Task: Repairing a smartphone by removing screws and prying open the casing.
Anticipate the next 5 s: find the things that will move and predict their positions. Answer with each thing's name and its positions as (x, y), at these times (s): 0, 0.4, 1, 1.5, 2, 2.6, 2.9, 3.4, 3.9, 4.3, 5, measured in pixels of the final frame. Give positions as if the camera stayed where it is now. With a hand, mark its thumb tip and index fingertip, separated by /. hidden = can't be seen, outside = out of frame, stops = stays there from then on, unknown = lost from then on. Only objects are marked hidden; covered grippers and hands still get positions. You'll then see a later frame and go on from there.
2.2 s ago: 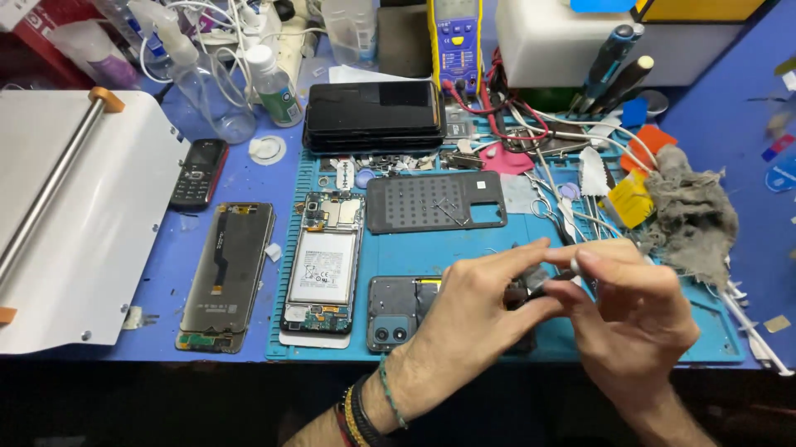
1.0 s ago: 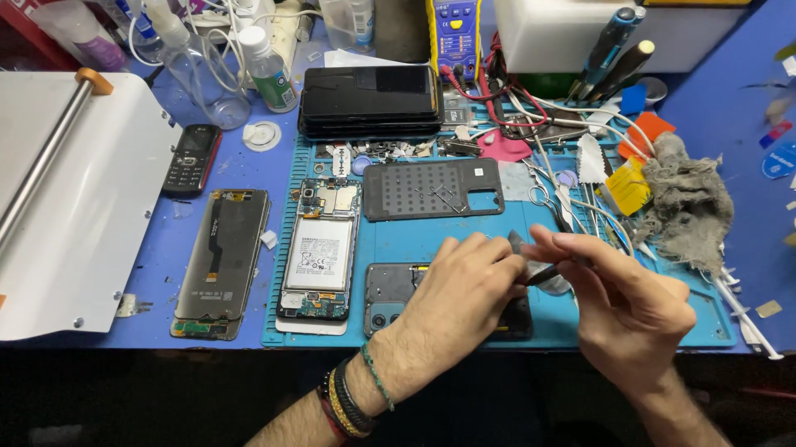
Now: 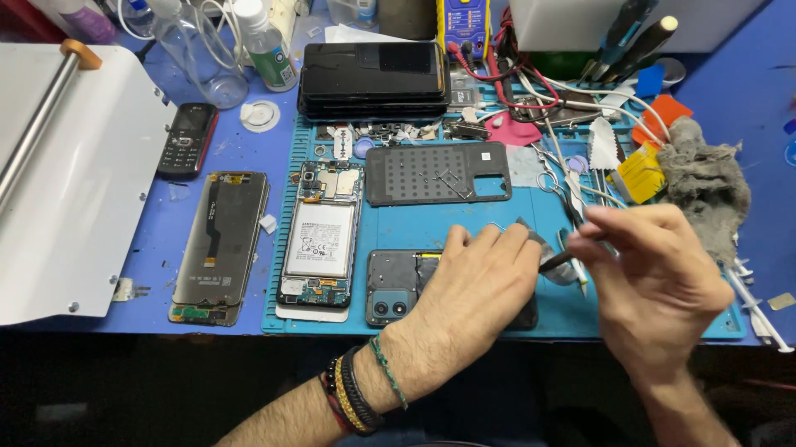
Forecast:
black precision screwdriver with silver cap: (566, 255) (634, 251) (634, 256) (595, 238) (593, 236) (577, 236) (561, 233) (559, 238) (565, 232) (568, 235) (572, 227)
left hand: (519, 270)/(524, 257) (498, 228)/(499, 222) (416, 158)/(420, 124) (526, 320)/(512, 249) (528, 323)/(519, 256) (572, 259)/(578, 239) (566, 259)/(571, 230) (554, 259)/(572, 223) (551, 259)/(561, 240) (531, 259)/(533, 244) (518, 254)/(516, 248)
right hand: (572, 247)/(592, 207) (659, 234)/(722, 200) (658, 235)/(718, 213) (609, 217)/(673, 210) (609, 216)/(672, 209) (579, 221)/(644, 213) (564, 227)/(610, 214) (553, 230)/(607, 212) (561, 222)/(615, 202) (569, 216)/(621, 199) (594, 215)/(602, 180)

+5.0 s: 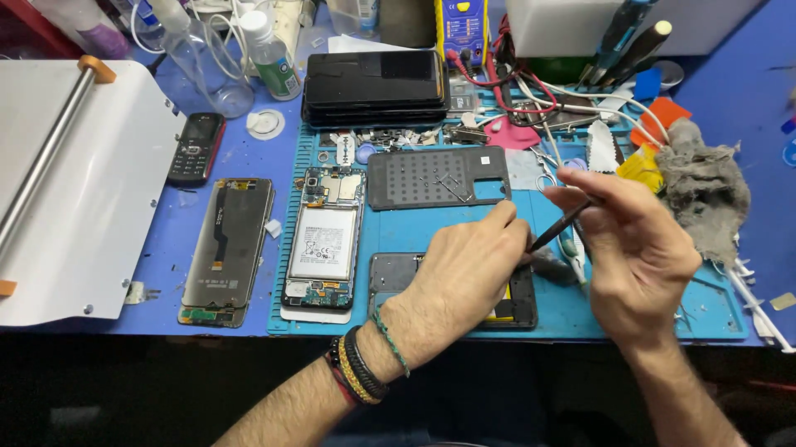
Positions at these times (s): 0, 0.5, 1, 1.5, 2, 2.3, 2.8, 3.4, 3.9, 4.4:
black precision screwdriver with silver cap: (560, 225) (628, 217) (604, 232) (601, 225) (564, 224) (543, 223) (537, 231) stops
left hand: (510, 253)/(508, 247) (511, 252)/(511, 248) (396, 165)/(402, 152) (476, 224)/(466, 202) (500, 277)/(501, 241) (519, 250)/(533, 218) (536, 251)/(519, 230) (536, 257)/(538, 225) (529, 251)/(541, 222) (520, 259)/(535, 217)
right hand: (580, 213)/(587, 178) (652, 197)/(714, 162) (628, 207)/(685, 182) (620, 199)/(684, 185) (574, 202)/(631, 193) (550, 228)/(589, 197) (545, 223)/(581, 207) (552, 218)/(590, 204) (549, 209)/(587, 193) (536, 219)/(585, 195)

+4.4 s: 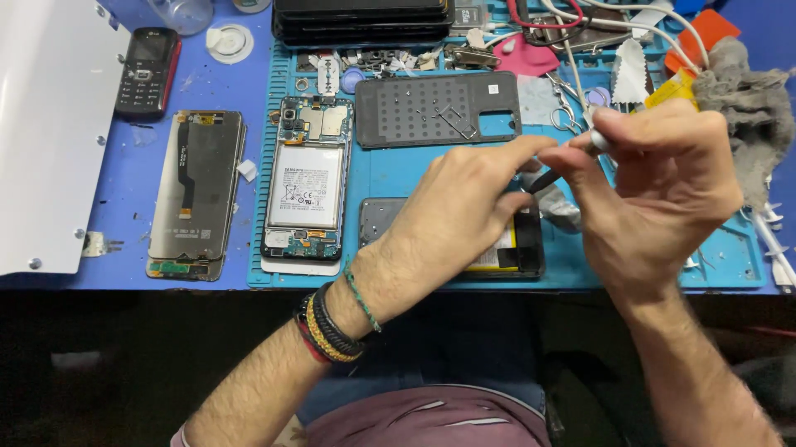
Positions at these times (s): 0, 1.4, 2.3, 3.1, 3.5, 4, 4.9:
black precision screwdriver with silver cap: (558, 170) (555, 156) (627, 169) (604, 231) (460, 231) (436, 216) (438, 220)
left hand: (531, 205)/(553, 156) (505, 191)/(511, 183) (395, 93)/(406, 80) (436, 308)/(397, 207) (420, 311)/(364, 243) (411, 300)/(347, 230) (439, 254)/(428, 192)
right hand: (554, 159)/(619, 127) (566, 152)/(573, 101) (661, 137)/(713, 110) (631, 210)/(693, 179) (468, 211)/(516, 192) (449, 205)/(463, 176) (448, 229)/(486, 182)

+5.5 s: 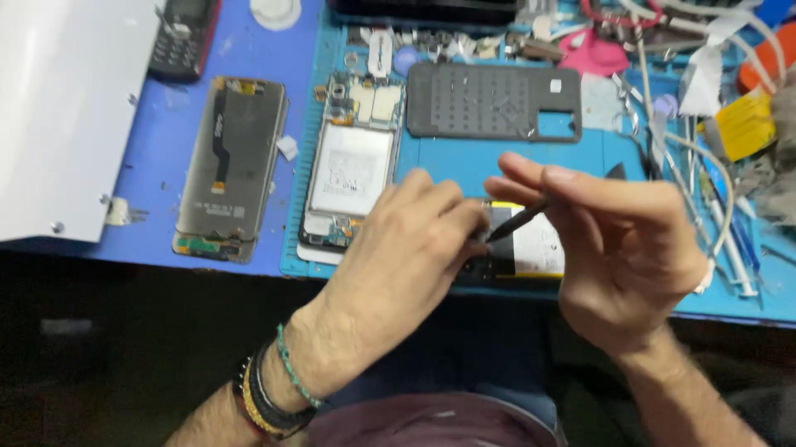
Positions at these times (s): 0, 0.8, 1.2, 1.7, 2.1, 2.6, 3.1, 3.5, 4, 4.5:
black precision screwdriver with silver cap: (522, 217) (510, 227) (602, 203) (645, 213) (677, 228) (545, 257) (528, 279) (490, 276) (502, 271) (503, 261)
left hand: (476, 248)/(479, 227) (445, 250)/(458, 242) (453, 250)/(460, 237) (457, 106)/(465, 91) (455, 164)/(459, 114) (422, 311)/(428, 292) (438, 312)/(444, 282) (482, 297)/(487, 267) (477, 295)/(489, 259) (458, 276)/(459, 272)
right hand: (541, 216)/(572, 188) (508, 228)/(532, 173) (639, 185)/(698, 144) (688, 193)/(764, 167) (713, 203)/(789, 181) (569, 228)/(620, 217) (556, 264)/(569, 242) (517, 264)/(546, 266) (547, 252)/(571, 232) (522, 258)/(562, 236)

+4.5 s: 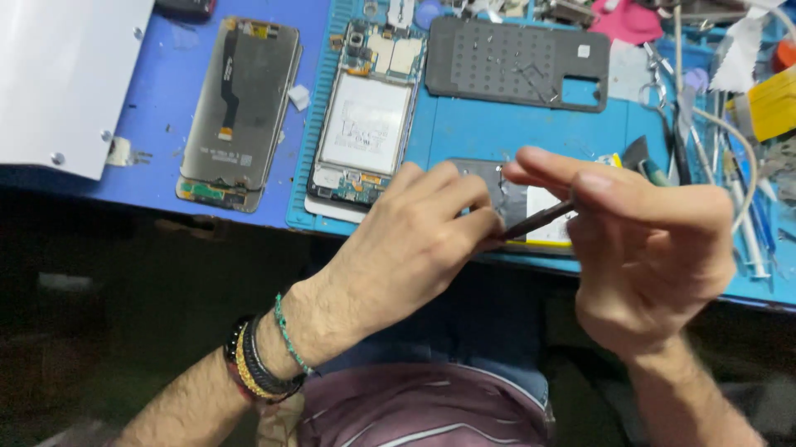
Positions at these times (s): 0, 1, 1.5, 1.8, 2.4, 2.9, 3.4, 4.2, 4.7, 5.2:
black precision screwdriver with silver cap: (542, 217) (560, 239) (711, 212) (716, 217) (601, 211) (516, 213) (476, 228) (485, 234) (467, 238) (482, 240)
left hand: (487, 234)/(488, 230) (485, 245)/(487, 242) (492, 147)/(494, 144) (479, 55)/(485, 39) (437, 216)/(445, 177) (409, 260)/(417, 249) (457, 264)/(470, 216) (477, 255)/(473, 221) (481, 262)/(467, 237) (443, 250)/(443, 239)
right hand: (561, 216)/(615, 191) (604, 226)/(647, 193) (783, 189)/outside (788, 193)/outside (631, 186)/(715, 173) (542, 186)/(592, 173) (479, 230)/(517, 214) (507, 246)/(555, 218) (499, 264)/(519, 220) (488, 262)/(556, 211)

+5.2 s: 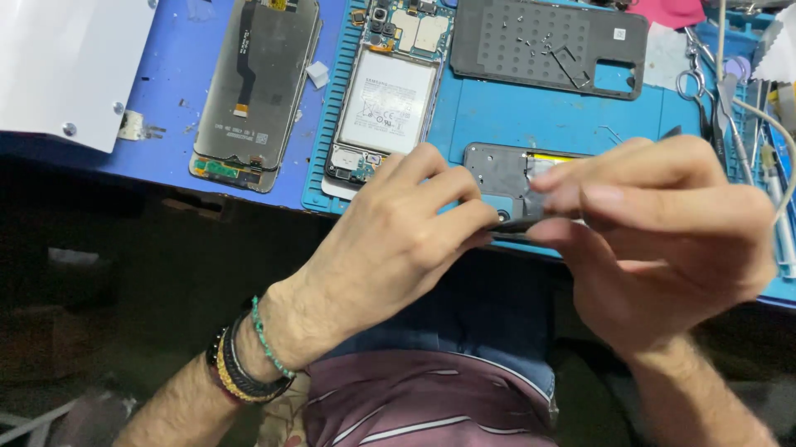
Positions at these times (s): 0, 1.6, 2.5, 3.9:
black precision screwdriver with silver cap: (529, 222) (745, 220) (533, 202) (482, 210)
right hand: (533, 245)/(617, 193) outside (543, 194)/(623, 169) (485, 225)/(508, 212)

